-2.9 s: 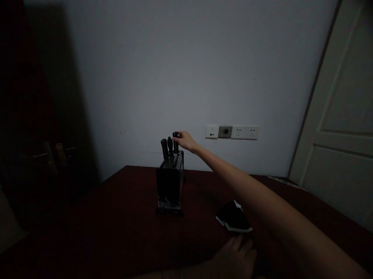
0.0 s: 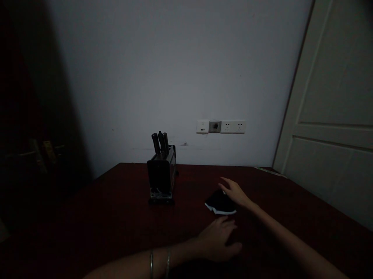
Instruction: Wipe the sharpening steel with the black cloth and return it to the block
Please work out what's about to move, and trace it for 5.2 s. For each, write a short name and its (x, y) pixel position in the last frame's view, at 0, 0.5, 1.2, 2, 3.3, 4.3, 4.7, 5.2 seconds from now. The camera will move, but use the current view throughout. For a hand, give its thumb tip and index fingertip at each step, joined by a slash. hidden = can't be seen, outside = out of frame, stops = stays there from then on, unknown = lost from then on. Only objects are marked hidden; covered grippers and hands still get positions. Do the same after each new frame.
black-handled sharpening steel: (162, 146) (162, 146) (162, 146) (162, 146) (163, 138) (162, 130) (160, 123) (159, 99)
left hand: (244, 251)/(239, 227) (232, 233)/(241, 234) (161, 128)/(166, 125) (162, 138)/(166, 139) (162, 131)/(165, 132) (160, 115)/(164, 117) (160, 105)/(162, 106) (156, 74)/(160, 74)
right hand: (219, 183)/(219, 177) (224, 192)/(223, 187) (229, 190)/(225, 189) stops

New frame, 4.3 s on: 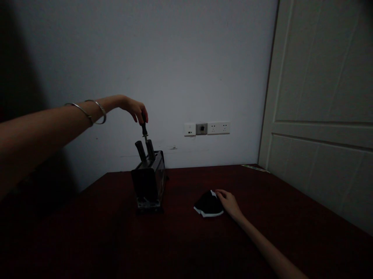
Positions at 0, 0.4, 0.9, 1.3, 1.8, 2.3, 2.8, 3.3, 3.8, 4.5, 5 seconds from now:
black-handled sharpening steel: (146, 138) (144, 130) (141, 107) (141, 78) (161, 90) (197, 160) (200, 174) (203, 171) (207, 173) (206, 179) (212, 187)
left hand: (142, 123)/(147, 125) (142, 113)/(145, 113) (135, 82)/(139, 83) (129, 48)/(134, 44) (152, 74)/(155, 64) (184, 164)/(194, 156) (186, 182)/(196, 176) (192, 191)/(201, 183) (205, 207)/(211, 199) (213, 246)/(224, 227) (208, 264)/(213, 264)
right hand: (218, 192)/(214, 191) (218, 192)/(214, 191) (217, 192)/(214, 191) (218, 192)/(214, 191) (221, 191)/(217, 190) (221, 191)/(217, 189) (217, 187)/(214, 187) (202, 170)/(196, 176) (207, 171)/(196, 176) (204, 177)/(202, 191) (211, 187)/(215, 201)

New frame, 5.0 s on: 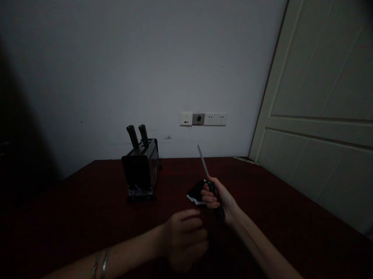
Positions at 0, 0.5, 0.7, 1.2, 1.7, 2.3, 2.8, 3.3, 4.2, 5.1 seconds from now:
black-handled sharpening steel: (207, 175) (207, 180) (209, 181) (207, 183) (205, 186) (202, 186) (202, 187) (202, 188) (201, 187) (200, 182)
black cloth with white edge: (196, 194) (201, 186) (202, 185) (196, 182) (190, 160) (188, 148) (191, 159) (191, 164) (205, 186) (207, 189)
left hand: (202, 249)/(206, 249) (204, 206)/(210, 199) (205, 203)/(211, 200) (193, 186)/(196, 180) (189, 164)/(192, 158) (184, 155)/(189, 148) (191, 159)/(193, 159) (193, 158)/(191, 164) (207, 179)/(204, 184) (205, 190)/(211, 192)
right hand: (207, 176)/(210, 189) (209, 183)/(213, 196) (210, 184)/(214, 197) (208, 187)/(213, 200) (206, 188)/(211, 201) (204, 191)/(209, 204) (204, 191)/(209, 205) (204, 192)/(210, 206) (202, 191)/(209, 206) (200, 192)/(206, 205)

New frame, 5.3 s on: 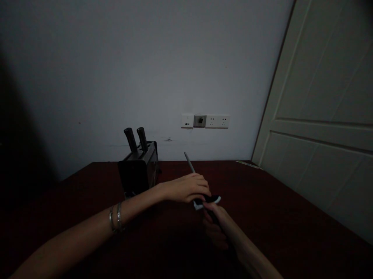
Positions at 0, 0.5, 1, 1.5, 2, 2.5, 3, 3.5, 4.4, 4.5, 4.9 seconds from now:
black-handled sharpening steel: (201, 191) (205, 197) (204, 196) (208, 194) (209, 193) (208, 195) (206, 191) (201, 194) (208, 195) stops
black cloth with white edge: (208, 201) (198, 183) (189, 163) (188, 149) (184, 174) (183, 179) (181, 179) (181, 178) (200, 182) (203, 183) (206, 190)
left hand: (205, 200)/(211, 201) (193, 181)/(201, 185) (187, 163)/(192, 166) (186, 151)/(193, 151) (181, 175)/(186, 174) (181, 180)/(185, 179) (181, 179)/(185, 180) (181, 179)/(184, 180) (192, 186)/(204, 183) (196, 194)/(210, 188) (202, 197)/(213, 189)
right hand: (201, 202)/(207, 218) (203, 202)/(208, 218) (202, 202)/(208, 219) (205, 199)/(211, 216) (204, 199)/(209, 214) (211, 193)/(205, 208) (207, 195)/(203, 201) (206, 196)/(201, 207) (210, 191)/(208, 208) (212, 191)/(209, 207) (213, 191)/(210, 207)

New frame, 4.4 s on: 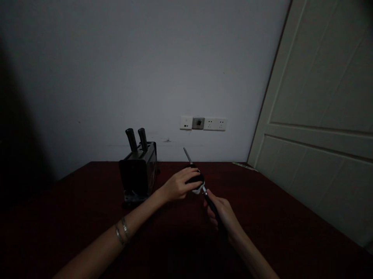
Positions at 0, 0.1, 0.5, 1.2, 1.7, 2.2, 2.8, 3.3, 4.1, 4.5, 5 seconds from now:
black cloth with white edge: (197, 181) (200, 182) (202, 188) (200, 183) (195, 179) (194, 180) (186, 162) (185, 153) (197, 160) (201, 168) (201, 165)
left hand: (189, 184)/(201, 182) (193, 192)/(206, 187) (199, 194)/(209, 187) (200, 189)/(205, 189) (193, 184)/(201, 183) (195, 183)/(198, 182) (189, 168)/(190, 167) (188, 158)/(190, 160) (205, 178)/(209, 175) (207, 191)/(214, 187) (206, 183)/(211, 181)
right hand: (206, 189)/(204, 205) (208, 189)/(205, 204) (209, 189)/(206, 204) (207, 190)/(205, 206) (204, 192)/(203, 210) (204, 192)/(202, 210) (203, 193)/(203, 212) (205, 193)/(203, 210) (209, 190)/(207, 206) stops

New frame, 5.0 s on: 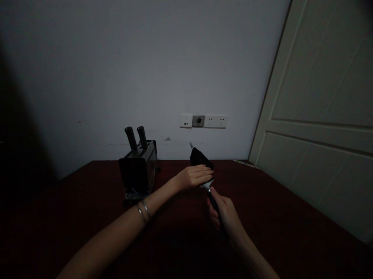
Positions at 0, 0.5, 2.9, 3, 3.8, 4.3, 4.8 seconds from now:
black-handled sharpening steel: (208, 190) (204, 184) (198, 163) (197, 164) (192, 161) (191, 161) (191, 156)
black cloth with white edge: (201, 163) (188, 146) hidden hidden (177, 169) (183, 171) (188, 174)
left hand: (206, 181)/(212, 179) (191, 152)/(198, 150) unknown
right hand: (210, 187)/(207, 204) (209, 187)/(207, 205) (196, 181)/(191, 182) (196, 181)/(191, 183) (194, 181)/(188, 183) (194, 180)/(191, 184) (195, 180)/(192, 184)

